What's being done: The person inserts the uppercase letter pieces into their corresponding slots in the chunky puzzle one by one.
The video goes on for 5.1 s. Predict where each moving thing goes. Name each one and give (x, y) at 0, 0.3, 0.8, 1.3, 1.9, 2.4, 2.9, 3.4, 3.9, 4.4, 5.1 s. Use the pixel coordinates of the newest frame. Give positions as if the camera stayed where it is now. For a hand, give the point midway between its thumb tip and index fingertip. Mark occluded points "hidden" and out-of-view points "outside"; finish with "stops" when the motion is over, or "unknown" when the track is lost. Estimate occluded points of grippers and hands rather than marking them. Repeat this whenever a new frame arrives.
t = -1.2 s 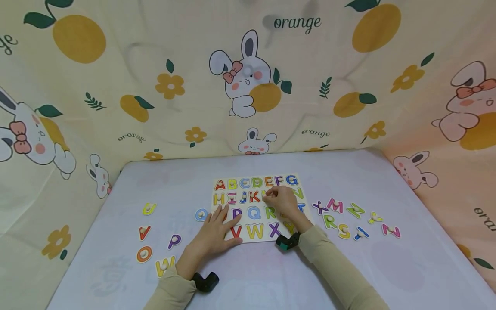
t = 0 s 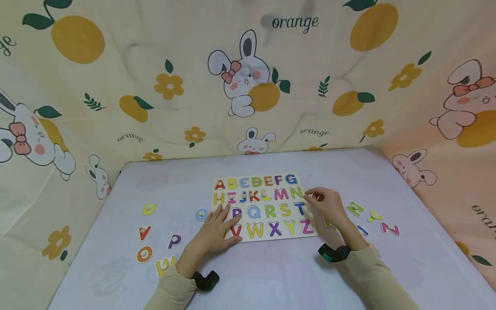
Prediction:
pink letter M piece: (334, 204) (334, 204) (333, 204) (332, 203) (313, 196) (284, 195) stops
right hand: (309, 195) (325, 197) (339, 203) (340, 203) (320, 194) (290, 193) (284, 192) (284, 193) (296, 191) (331, 192) (359, 207)

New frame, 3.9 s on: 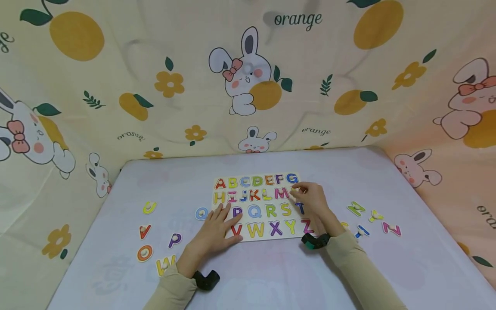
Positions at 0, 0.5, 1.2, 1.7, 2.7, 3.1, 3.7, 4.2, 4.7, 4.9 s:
green letter N piece: (356, 209) (356, 209) (355, 209) (354, 207) (323, 189) (303, 193) (296, 192) stops
right hand: (297, 190) (332, 192) (360, 207) (361, 207) (330, 187) (312, 192) (302, 194) stops

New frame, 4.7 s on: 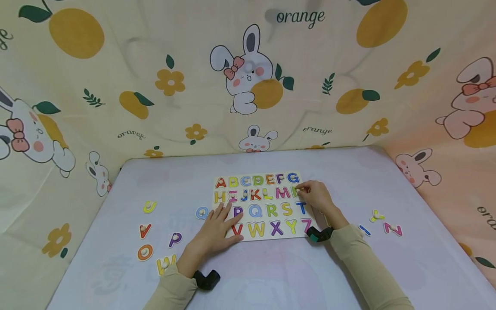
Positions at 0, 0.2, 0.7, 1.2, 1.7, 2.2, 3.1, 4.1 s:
orange letter O piece: (145, 252) (145, 252) (145, 252) (145, 252) (145, 252) (145, 252) (151, 243) (204, 215)
right hand: (301, 190) (301, 190) (303, 194) (299, 213) (296, 221) (296, 222) unknown

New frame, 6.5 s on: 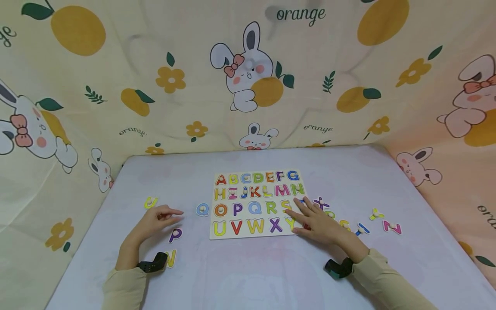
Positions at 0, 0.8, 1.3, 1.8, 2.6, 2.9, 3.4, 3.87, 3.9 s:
purple letter P piece: (175, 235) (176, 235) (178, 230) (191, 216) (225, 209) (231, 209) (236, 209) stops
left hand: (186, 218) (180, 233) (182, 229) (196, 216) (230, 208) (234, 208) (239, 208) stops

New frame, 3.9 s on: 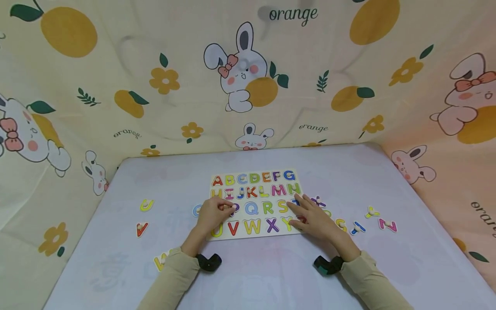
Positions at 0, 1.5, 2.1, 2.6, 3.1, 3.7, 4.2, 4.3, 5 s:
light blue letter Q piece: (197, 211) (200, 209) (199, 210) (209, 205) (230, 204) (251, 209) stops
left hand: (239, 208) (207, 207) (203, 210) (211, 205) (234, 205) (252, 209) stops

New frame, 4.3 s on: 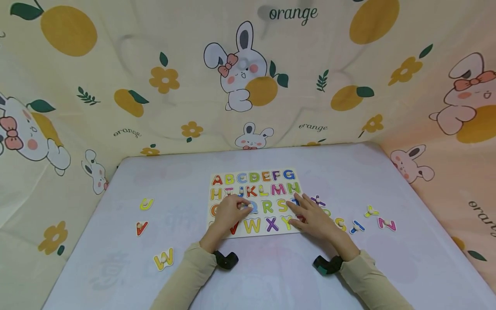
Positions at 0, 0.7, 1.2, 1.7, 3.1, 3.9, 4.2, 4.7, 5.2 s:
green letter R piece: (326, 212) (326, 212) (326, 212) hidden (325, 215) (302, 209) (284, 208) (268, 207) (267, 207)
left hand: (256, 207) (254, 207) (241, 210) (234, 215) (236, 212) stops

